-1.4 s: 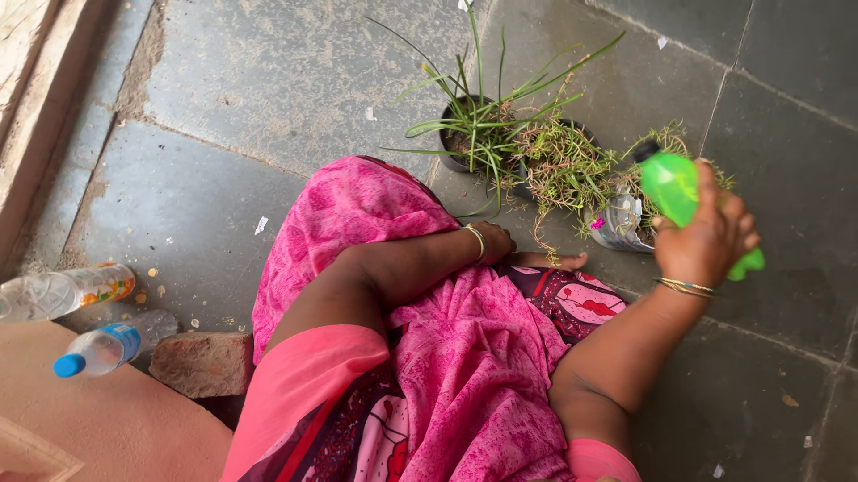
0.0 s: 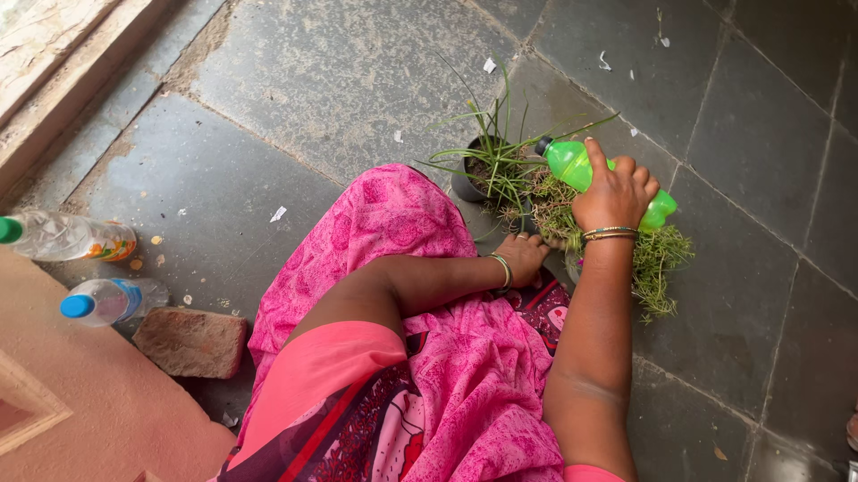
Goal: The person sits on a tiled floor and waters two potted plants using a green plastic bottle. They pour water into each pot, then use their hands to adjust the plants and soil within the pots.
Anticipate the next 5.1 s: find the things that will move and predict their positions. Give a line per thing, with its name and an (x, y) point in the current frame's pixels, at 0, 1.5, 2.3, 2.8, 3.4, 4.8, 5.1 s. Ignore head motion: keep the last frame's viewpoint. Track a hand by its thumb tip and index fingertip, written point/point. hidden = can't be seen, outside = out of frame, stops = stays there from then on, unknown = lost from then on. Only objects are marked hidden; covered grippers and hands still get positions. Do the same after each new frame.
green plastic bottle with black cap: (603, 178) (570, 234) (483, 119) (481, 126) (572, 153) (554, 155) (553, 154)
left hand: (540, 280)/(545, 251) (552, 264)/(567, 200) (477, 129)/(511, 103) (470, 139)/(505, 104) (552, 162)/(596, 135) (550, 166)/(580, 152) (550, 168)/(581, 155)
right hand: (589, 198)/(591, 143) (551, 256)/(576, 203) (613, 245)/(628, 225) (612, 248)/(624, 229) (636, 250)/(650, 236) (627, 251)/(641, 239) (627, 249)/(640, 238)

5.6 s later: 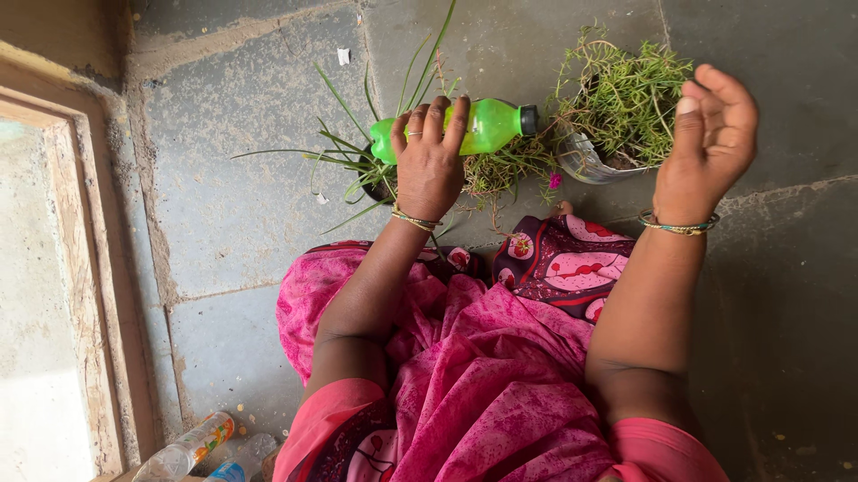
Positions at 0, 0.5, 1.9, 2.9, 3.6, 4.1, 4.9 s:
green plastic bottle with black cap: (452, 130) (549, 91) (499, 223) (494, 240) stops
left hand: (448, 147)/(461, 96) (556, 101)/(592, 62) (510, 255)/(498, 192) (504, 268)/(495, 206) (465, 220)/(461, 211) (471, 214)/(466, 203) (467, 196)/(462, 198)
right hand: (689, 96)/(714, 75) (747, 94)/(766, 79) (659, 120)/(709, 81) (669, 74)/(679, 61) (621, 117)/(659, 60) (638, 134)/(655, 84) (786, 81)/(788, 111)

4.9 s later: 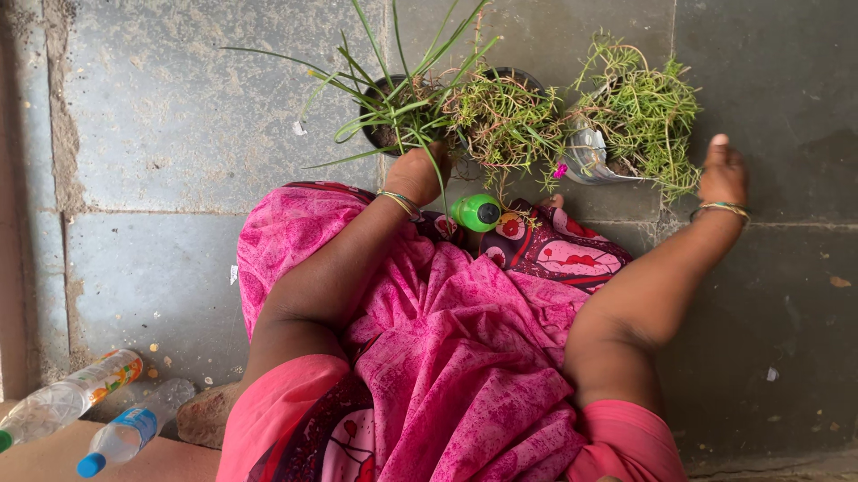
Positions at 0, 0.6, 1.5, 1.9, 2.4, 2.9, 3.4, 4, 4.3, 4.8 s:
left hand: (449, 160)/(439, 161) (458, 161)/(437, 163) (475, 157)/(455, 130) (476, 167)/(465, 138) (479, 165)/(468, 129) (477, 166)/(478, 136) (475, 168)/(485, 148) (475, 153)/(474, 133) (475, 152)/(471, 128) (476, 161)/(466, 114)
right hand: (720, 134)/(707, 158) (733, 128)/(728, 127) (540, 101)/(539, 81) (538, 111)/(542, 97) (522, 136)/(514, 117) (521, 153)/(528, 142) (525, 138)/(525, 126) (502, 141)/(497, 126) (501, 115)/(489, 100) (505, 115)/(494, 94)

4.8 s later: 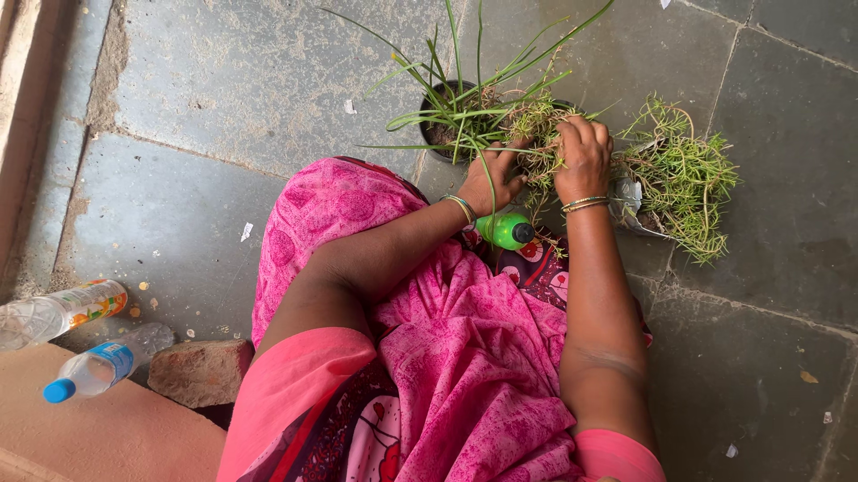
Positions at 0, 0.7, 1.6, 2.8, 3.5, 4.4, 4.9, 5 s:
left hand: (521, 182)/(526, 136) (500, 189)/(526, 155) (415, 42)/(421, 53) (459, 48)/(450, 35) (496, 118)/(477, 62) (484, 86)/(469, 67) (461, 53)/(458, 79) (454, 45)/(457, 70)
right hand: (562, 148)/(559, 126) (588, 116)/(597, 108) (480, 189)/(484, 181) (466, 197)/(481, 147) (466, 197)/(471, 159) (470, 201)/(469, 163) (472, 199)/(471, 158) (472, 198)/(472, 156)

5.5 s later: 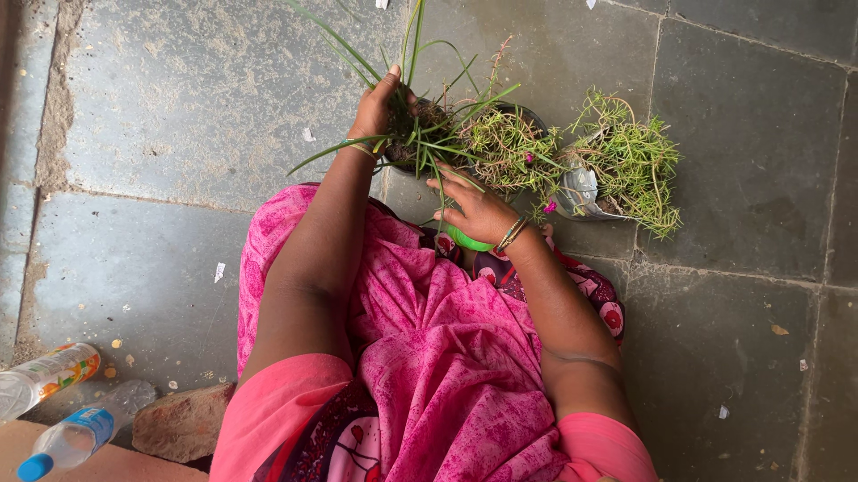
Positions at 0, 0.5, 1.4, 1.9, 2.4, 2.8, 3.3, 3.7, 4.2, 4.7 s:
left hand: (393, 67)/(408, 94) (413, 85)/(415, 81) (410, 86)/(407, 86) (405, 73)/(405, 75) (412, 84)/(410, 72) (404, 74)/(405, 70) (396, 69)/(392, 63) (408, 85)/(406, 78) (405, 83)/(401, 75) (404, 81)/(401, 74)

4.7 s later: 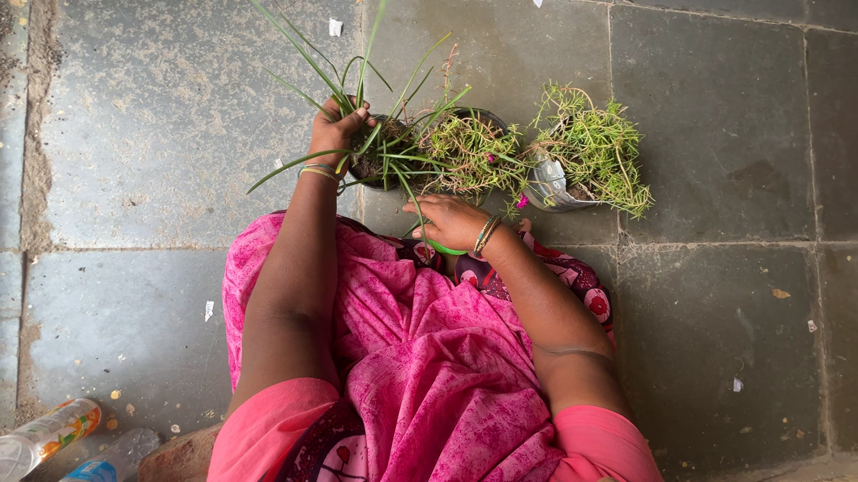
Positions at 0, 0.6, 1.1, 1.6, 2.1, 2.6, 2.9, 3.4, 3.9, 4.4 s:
green plastic bottle with black cap: (449, 246) (449, 246) (449, 246) (449, 246) (449, 246) (449, 246) (449, 246) (449, 246) (468, 235) (502, 211)
left hand: (363, 110)/(360, 104) (359, 107)/(358, 104) (353, 116)/(304, 69) (431, 190)/(432, 181) (451, 200)/(452, 155) (435, 182)/(446, 165) (434, 181)/(443, 164) (470, 232)/(470, 199) (471, 238)/(462, 202) (512, 228)/(473, 160)
right hand: (416, 235)/(406, 208) (421, 233)/(407, 202) (459, 208)/(452, 172) (471, 205)/(474, 148) (496, 175)/(493, 153) (474, 189)/(476, 155) (497, 159)/(504, 134) (543, 140)/(578, 116) (530, 172)/(525, 163) (459, 209)/(476, 173)

